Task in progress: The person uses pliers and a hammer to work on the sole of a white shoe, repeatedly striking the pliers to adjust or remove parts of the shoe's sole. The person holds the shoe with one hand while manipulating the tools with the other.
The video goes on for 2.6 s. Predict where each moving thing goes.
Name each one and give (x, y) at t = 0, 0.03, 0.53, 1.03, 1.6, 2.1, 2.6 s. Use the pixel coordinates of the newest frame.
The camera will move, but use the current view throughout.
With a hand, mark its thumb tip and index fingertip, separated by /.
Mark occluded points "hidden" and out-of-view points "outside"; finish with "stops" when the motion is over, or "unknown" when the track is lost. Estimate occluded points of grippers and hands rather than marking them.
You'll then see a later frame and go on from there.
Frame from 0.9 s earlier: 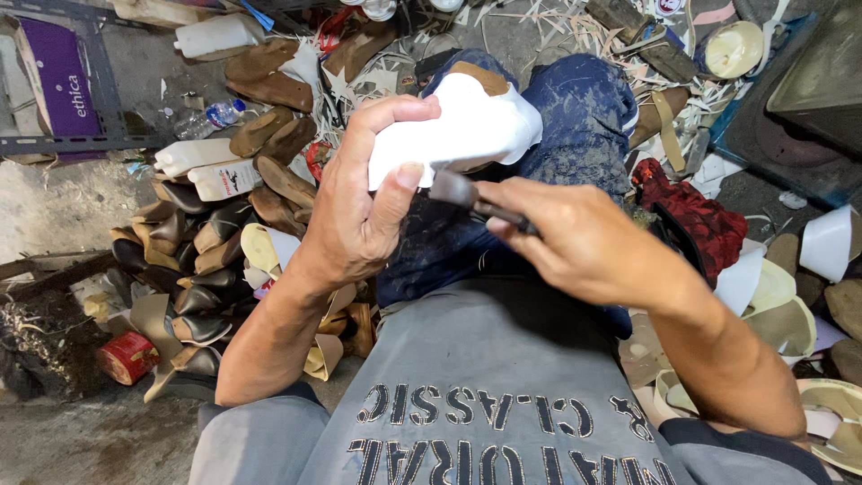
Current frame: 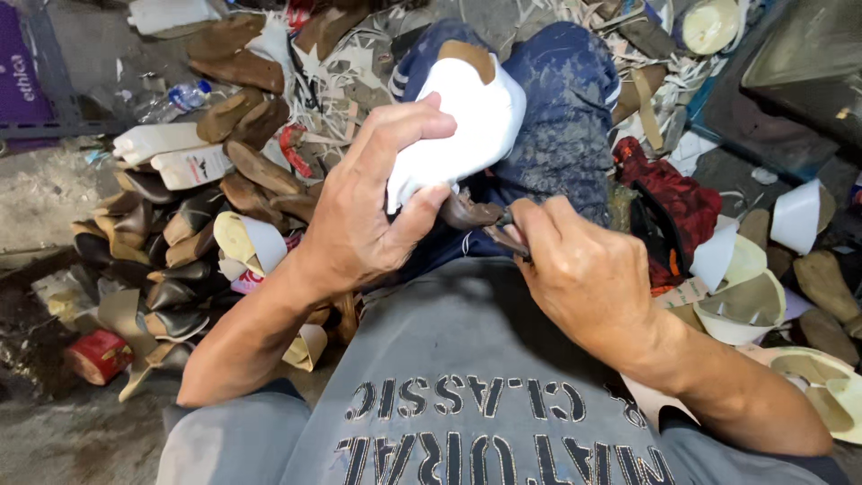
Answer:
white shoe on a last: (458, 128) (458, 128) (443, 102) (443, 116) (449, 122) (478, 151) (462, 128)
metal lasting pliers: (496, 222) (493, 221) (465, 192) (470, 193) (459, 204) (597, 241) (597, 241)
left hand: (438, 182)/(441, 122) (436, 180)/(438, 120) (400, 141)/(402, 82) (408, 157)/(411, 94) (419, 173)/(425, 116) (450, 138)/(427, 66) (452, 130)/(436, 64)
right hand: (530, 232)/(520, 214) (520, 228)/(518, 214) (482, 199)/(475, 166) (493, 221)/(472, 174) (470, 232)/(480, 233) outside unknown

